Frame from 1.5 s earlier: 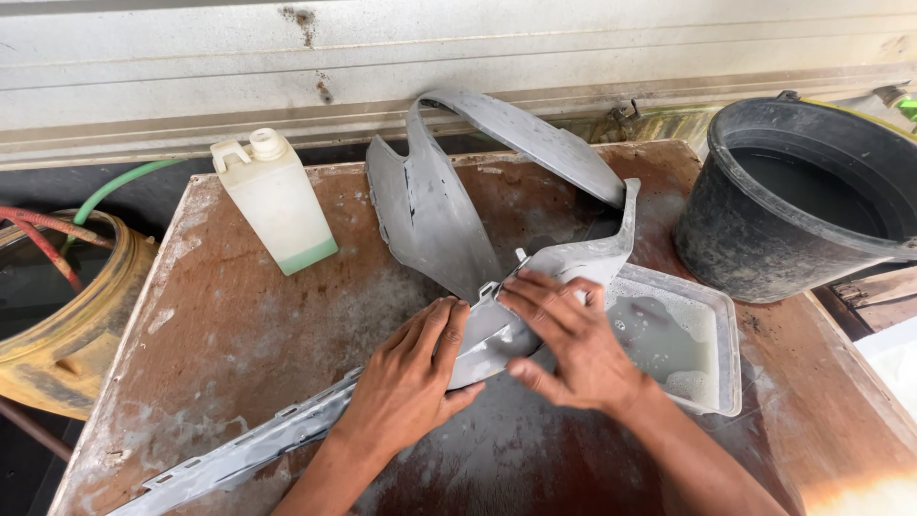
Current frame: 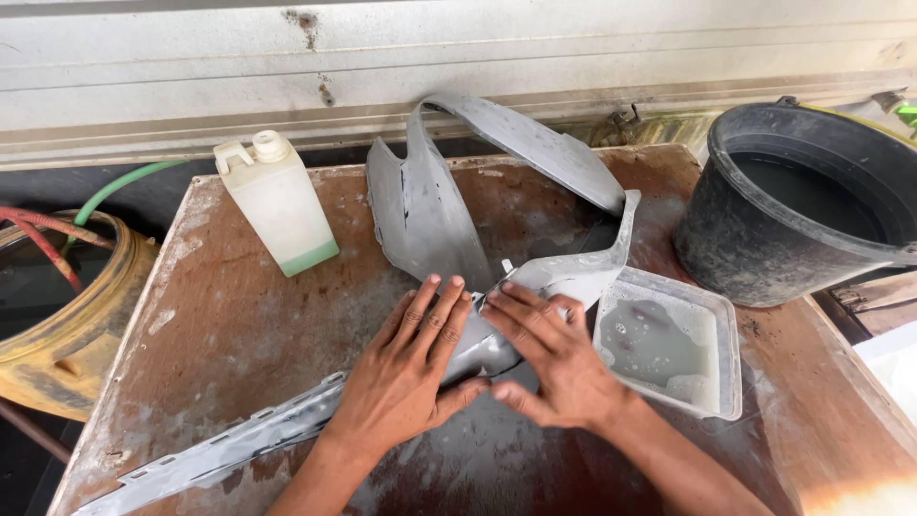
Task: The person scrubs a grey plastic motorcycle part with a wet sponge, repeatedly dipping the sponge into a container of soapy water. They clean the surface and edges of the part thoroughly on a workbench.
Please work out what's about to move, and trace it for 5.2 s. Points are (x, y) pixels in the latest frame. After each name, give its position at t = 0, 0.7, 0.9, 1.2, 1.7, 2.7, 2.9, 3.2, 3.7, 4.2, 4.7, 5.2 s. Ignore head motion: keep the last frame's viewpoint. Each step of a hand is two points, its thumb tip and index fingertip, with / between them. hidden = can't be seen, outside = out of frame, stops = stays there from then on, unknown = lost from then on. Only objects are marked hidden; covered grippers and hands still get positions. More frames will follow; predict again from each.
small thin grey scrubbing sponge: (489, 302) (487, 304) (529, 268) hidden hidden hidden (531, 289) (549, 283) (535, 288) (508, 314) (510, 310) (540, 287)
right hand: (489, 388)/(483, 310) (486, 395)/(484, 314) (525, 328)/(526, 265) (519, 347)/(500, 286) (524, 343)/(518, 268) (528, 359)/(508, 301) (529, 361)/(516, 298) (547, 328)/(542, 276) (532, 354)/(518, 296) (505, 373)/(491, 330) (515, 356)/(497, 325) (543, 319)/(526, 294)

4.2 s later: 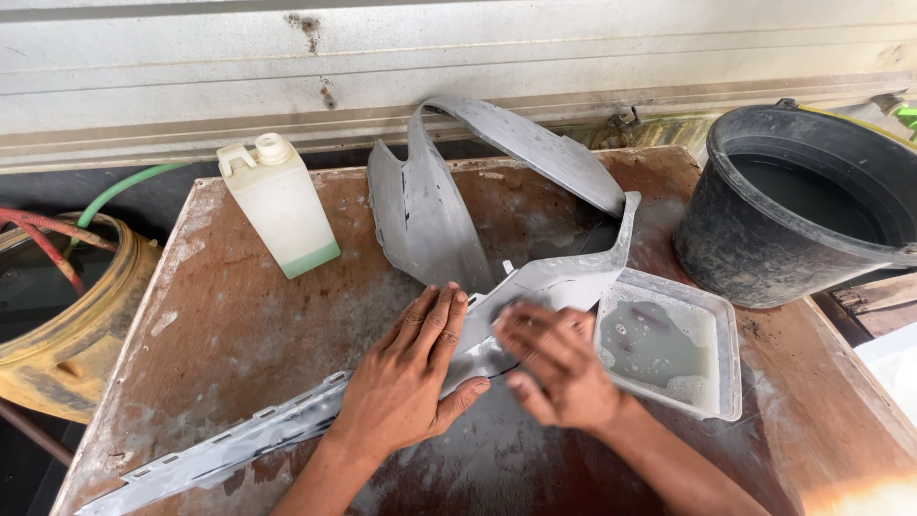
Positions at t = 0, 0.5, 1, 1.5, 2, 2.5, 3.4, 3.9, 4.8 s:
small thin grey scrubbing sponge: (509, 315) (510, 312) (540, 288) (545, 283) (510, 306) (501, 314) (508, 303) (533, 279) (499, 300)
right hand: (505, 375)/(491, 332) (516, 358)/(498, 327) (543, 321)/(527, 296) (546, 312)/(532, 284) (513, 352)/(496, 319) (508, 365)/(490, 330) (514, 346)/(496, 314) (539, 310)/(526, 278) (504, 347)/(491, 316)

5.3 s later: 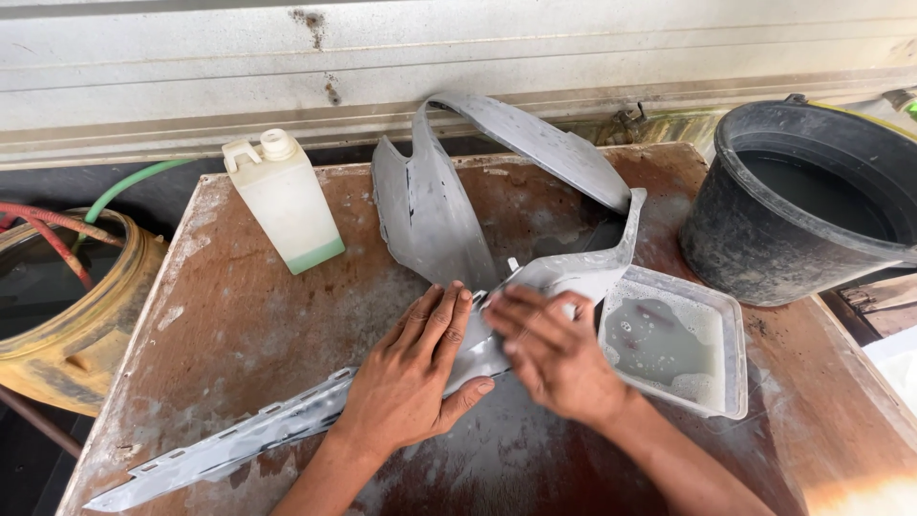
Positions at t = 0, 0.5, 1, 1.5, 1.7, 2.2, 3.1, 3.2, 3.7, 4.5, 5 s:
small thin grey scrubbing sponge: (496, 302) (530, 274) (530, 283) (487, 313) (532, 277) (502, 299) (525, 278) (528, 276) (541, 264) (547, 261) (541, 270)
right hand: (499, 344)/(484, 316) (537, 303)/(526, 272) (533, 325)/(521, 288) (498, 366)/(482, 330) (534, 310)/(525, 277) (508, 348)/(492, 311) (635, 335)/(622, 325) (624, 294)/(618, 272) (538, 320)/(534, 265) (538, 326)/(540, 262) (520, 344)/(528, 272)

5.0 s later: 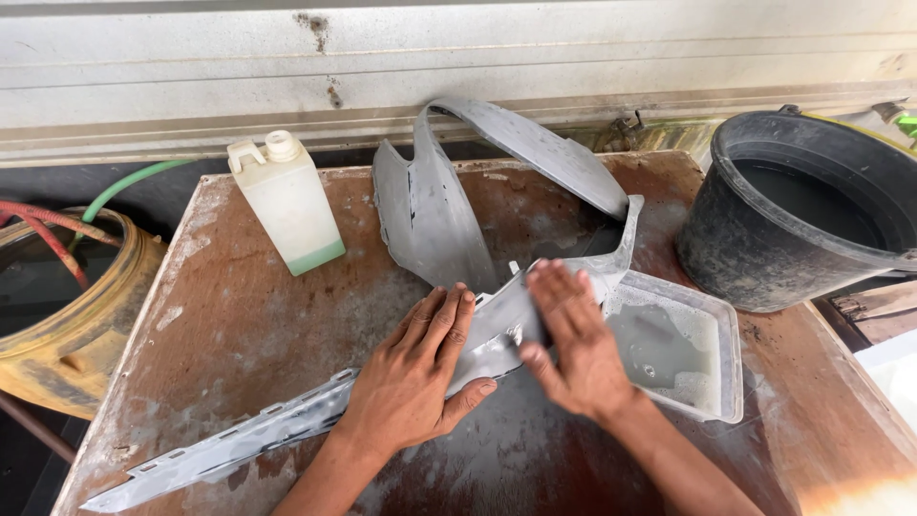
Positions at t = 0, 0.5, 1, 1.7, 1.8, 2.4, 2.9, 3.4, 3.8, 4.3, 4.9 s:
small thin grey scrubbing sponge: (543, 272) (493, 309) (503, 302) (491, 310) (519, 286) (511, 297) (506, 306) (553, 275) (557, 280) (526, 311) (530, 296)
right hand: (522, 346)/(530, 274) (487, 413)/(482, 324) (502, 378)/(493, 311) (504, 372)/(486, 324) (523, 336)/(509, 293) (513, 354)/(502, 309) (523, 358)/(502, 324) (564, 314)/(547, 276) (559, 326)/(549, 279) (531, 364)/(519, 317) (528, 356)/(521, 304)

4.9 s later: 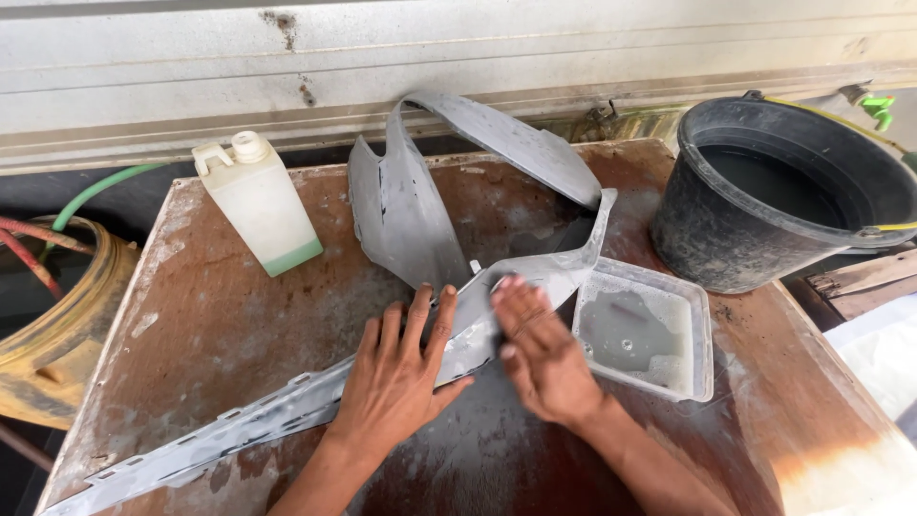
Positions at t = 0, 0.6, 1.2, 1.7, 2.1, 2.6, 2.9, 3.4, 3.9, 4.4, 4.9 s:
small thin grey scrubbing sponge: (504, 288) (535, 267) (504, 292) (521, 273) (503, 294) (512, 279) (504, 286) (493, 297) (519, 272) (497, 303) (525, 282)
right hand: (504, 347)/(496, 296) (530, 319)/(525, 271) (510, 346)/(497, 297) (519, 324)/(513, 274) (505, 348)/(495, 298) (519, 325)/(503, 284) (509, 342)/(495, 294) (497, 357)/(482, 316) (522, 311)/(510, 278) (506, 356)/(490, 318) (528, 329)/(516, 288)

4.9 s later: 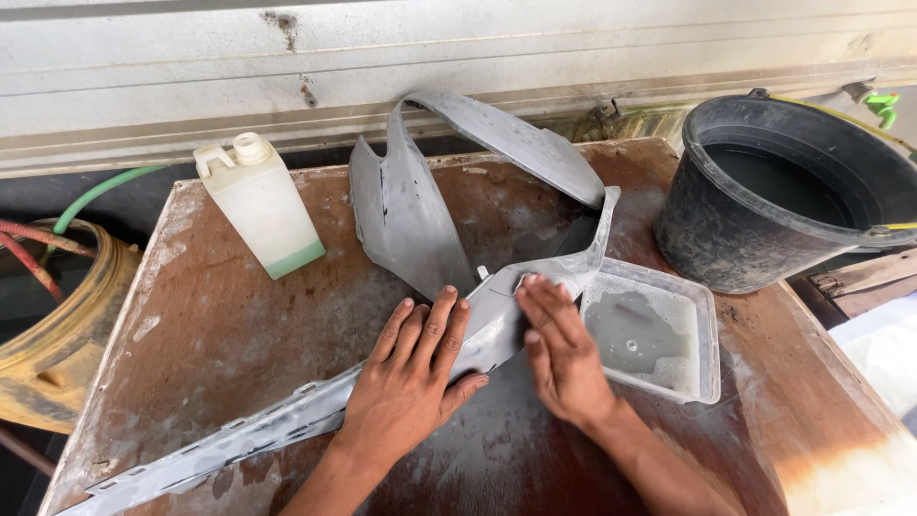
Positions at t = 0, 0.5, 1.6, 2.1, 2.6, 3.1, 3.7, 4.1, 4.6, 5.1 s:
long grey plastic motorcycle panel: (427, 358) (428, 357) (428, 356) (428, 358) (429, 357) (428, 358) (428, 357) (426, 355) (413, 355) (407, 356)
small thin grey scrubbing sponge: (527, 285) (511, 305) (531, 285) (510, 297) (526, 284) (501, 305) (515, 292) (535, 280) (546, 282) (548, 290)
left hand: (488, 377)/(458, 300) (487, 376)/(456, 299) (486, 376)/(457, 301) (486, 376)/(456, 302) (486, 375)/(456, 302) (489, 383)/(456, 303) (486, 384)/(456, 300) (481, 386)/(451, 302) (450, 387)/(437, 290) (458, 382)/(418, 289)
right hand: (530, 332)/(519, 291) (514, 354)/(499, 317) (542, 316)/(527, 283) (534, 331)/(507, 301) (542, 323)/(525, 282) (523, 338)/(499, 309) (537, 334)/(509, 296) (549, 312)/(532, 281) (557, 311)/(544, 282) (561, 316)/(547, 290)

